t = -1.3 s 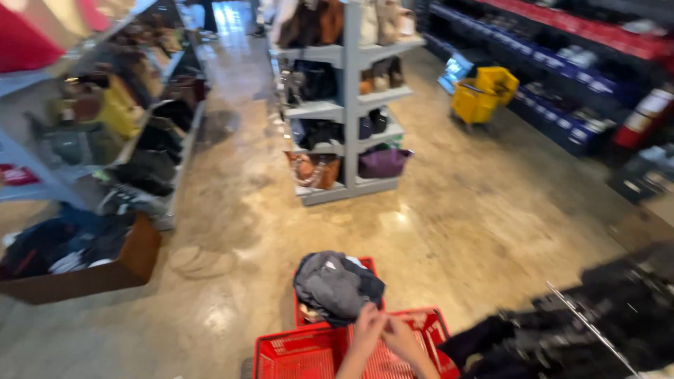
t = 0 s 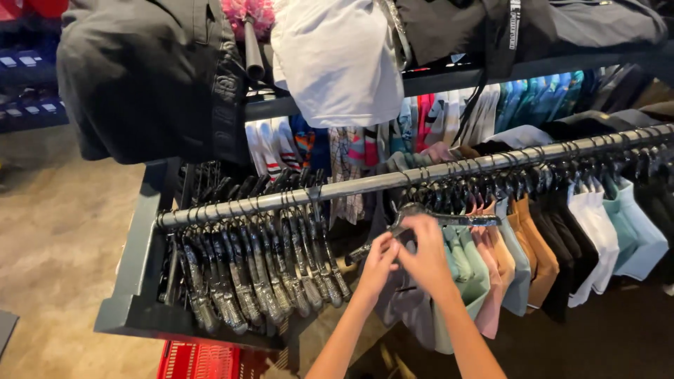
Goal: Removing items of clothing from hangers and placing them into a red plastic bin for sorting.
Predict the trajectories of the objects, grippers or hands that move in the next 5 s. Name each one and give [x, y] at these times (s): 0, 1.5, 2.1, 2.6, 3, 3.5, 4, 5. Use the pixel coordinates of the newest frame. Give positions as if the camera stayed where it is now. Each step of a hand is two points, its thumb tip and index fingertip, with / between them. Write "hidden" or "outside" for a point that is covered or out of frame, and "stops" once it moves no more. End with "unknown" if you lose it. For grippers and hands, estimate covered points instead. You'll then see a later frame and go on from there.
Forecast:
dark gray polo shirt: [405, 300] [405, 300] [408, 276] [391, 272] [381, 236] [410, 294] [412, 277] [407, 293]
black plastic hanger: [413, 217] [343, 238] stops
left hand: [395, 245]/[394, 235] [383, 220]/[384, 220] [375, 232]/[379, 231] [365, 232]/[366, 229] [416, 235]/[407, 225] [414, 262]/[403, 247] [433, 311]/[435, 291] [432, 330]/[430, 300]
right hand: [400, 241]/[406, 221] [392, 224]/[385, 208] [384, 224]/[384, 211] [385, 218]/[380, 205] [416, 248]/[421, 226] [410, 277]/[415, 260] [422, 308]/[422, 295] [426, 285]/[421, 290]

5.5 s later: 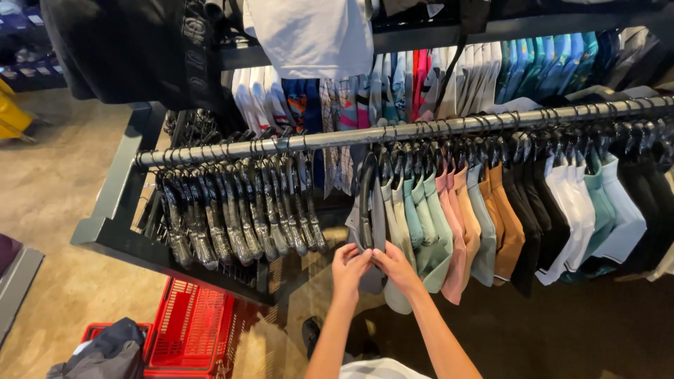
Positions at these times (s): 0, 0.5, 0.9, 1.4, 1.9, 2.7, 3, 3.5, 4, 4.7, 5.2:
dark gray polo shirt: [365, 242] [368, 237] [365, 269] [338, 298] [184, 327] outside outside [51, 350] stops
left hand: [366, 252]/[351, 244] [366, 259]/[364, 253] [367, 274]/[345, 265] [322, 288]/[319, 270] [173, 332]/[160, 310] outside outside [16, 332]/outside [97, 331]/[78, 351] [173, 302]/[145, 289] [149, 300]/[114, 305]
right hand: [375, 249]/[367, 244] [375, 261]/[368, 250] [375, 264]/[366, 258] [324, 269]/[321, 261] [179, 323]/[176, 310] outside outside [34, 303]/[13, 298] [89, 299]/[86, 298] [164, 293]/[162, 289] [135, 304]/[127, 303]

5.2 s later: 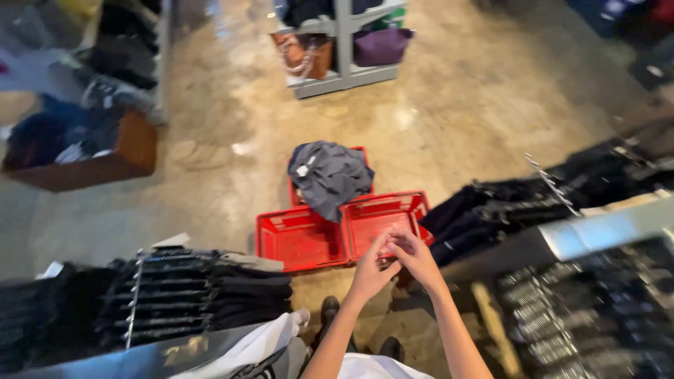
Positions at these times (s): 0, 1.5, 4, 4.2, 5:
dark gray polo shirt: [333, 177] [325, 180] [322, 190] stops
left hand: [401, 262]/[387, 229] [317, 199]/[306, 179] unknown
right hand: [392, 246]/[390, 233] [334, 196]/[336, 175] unknown

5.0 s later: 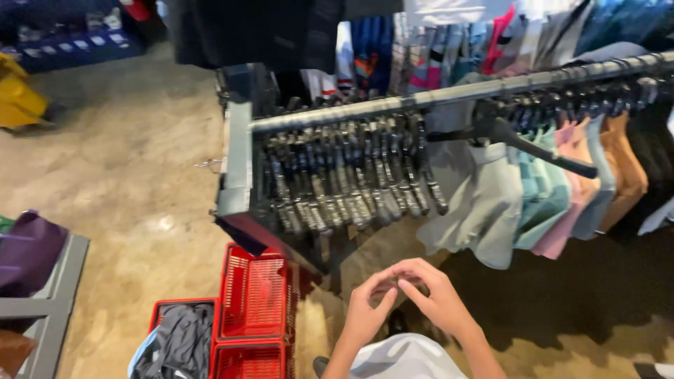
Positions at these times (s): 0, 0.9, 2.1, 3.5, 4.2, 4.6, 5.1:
sage gray polo shirt: [474, 205] [474, 205] [462, 183] [469, 187] [460, 194] [458, 200] [461, 209]
black plastic hanger: [495, 128] [525, 100] [422, 155] stops
left hand: [395, 292]/[396, 271] [508, 146]/[498, 130] [471, 128]/[462, 129] [511, 182]/[501, 164] [519, 221]/[526, 202] [520, 234]/[524, 211] [499, 220]/[482, 196]
right hand: [402, 284]/[397, 273] [528, 133]/[545, 106] [482, 161]/[479, 150] [503, 161]/[509, 152] [508, 198]/[504, 193] [500, 197]/[498, 196] [497, 204]/[496, 206]

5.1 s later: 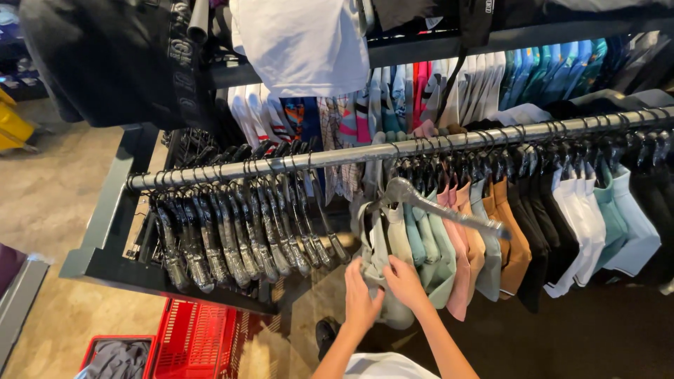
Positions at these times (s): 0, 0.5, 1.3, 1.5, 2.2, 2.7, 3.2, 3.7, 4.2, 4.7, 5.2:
sage gray polo shirt: [377, 263] [382, 290] outside outside outside [112, 364] stops
black plastic hanger: [400, 192] [400, 192] [400, 192] [400, 192] [400, 192] [400, 192] [400, 192] [400, 192] [400, 192] [358, 148] [320, 151]
left hand: [380, 284]/[360, 258] [380, 287]/[382, 276] outside/[183, 378] outside outside outside outside [137, 302]/[133, 281] [334, 223]/[338, 208] [359, 147]/[353, 140] [324, 149]/[310, 134]
right hand: [385, 266]/[386, 268] [389, 288]/[393, 272] outside outside outside outside [22, 374]/[23, 370] [149, 290]/[152, 284] [344, 220]/[346, 215] [354, 149]/[367, 124] [317, 155]/[316, 133]

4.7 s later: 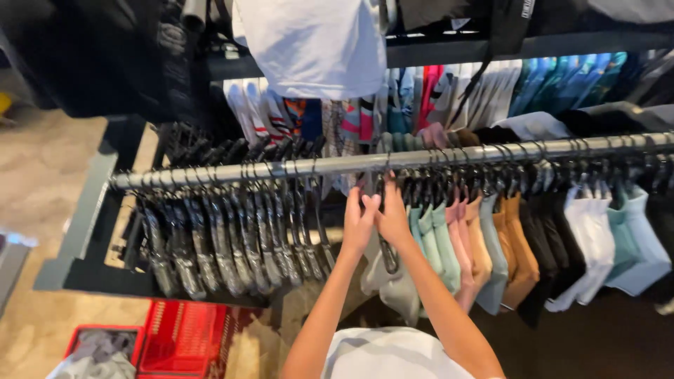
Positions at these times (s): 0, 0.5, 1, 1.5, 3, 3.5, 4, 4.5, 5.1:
pale beige polo shirt: [398, 279] [398, 279] [381, 249] [378, 257] [411, 258] [395, 260] [404, 278] [392, 297] [263, 369]
black plastic hanger: [373, 198] [329, 194] [324, 213] [324, 213] [324, 213] [324, 213] [324, 213] [324, 213] hidden
left hand: [375, 200]/[367, 187] [336, 208]/[319, 188] [375, 207]/[378, 209] [377, 216]/[379, 217] [429, 282]/[417, 257] [414, 301]/[417, 288] [411, 295]/[387, 266] [390, 295]/[386, 288] [270, 370]/[238, 349]
right hand: [368, 199]/[384, 172] [325, 204]/[324, 177] [373, 224]/[375, 216] [378, 214]/[379, 216] [416, 257]/[418, 251] [408, 269]/[407, 278] [409, 272]/[402, 272] [384, 292]/[386, 285] outside/[244, 358]

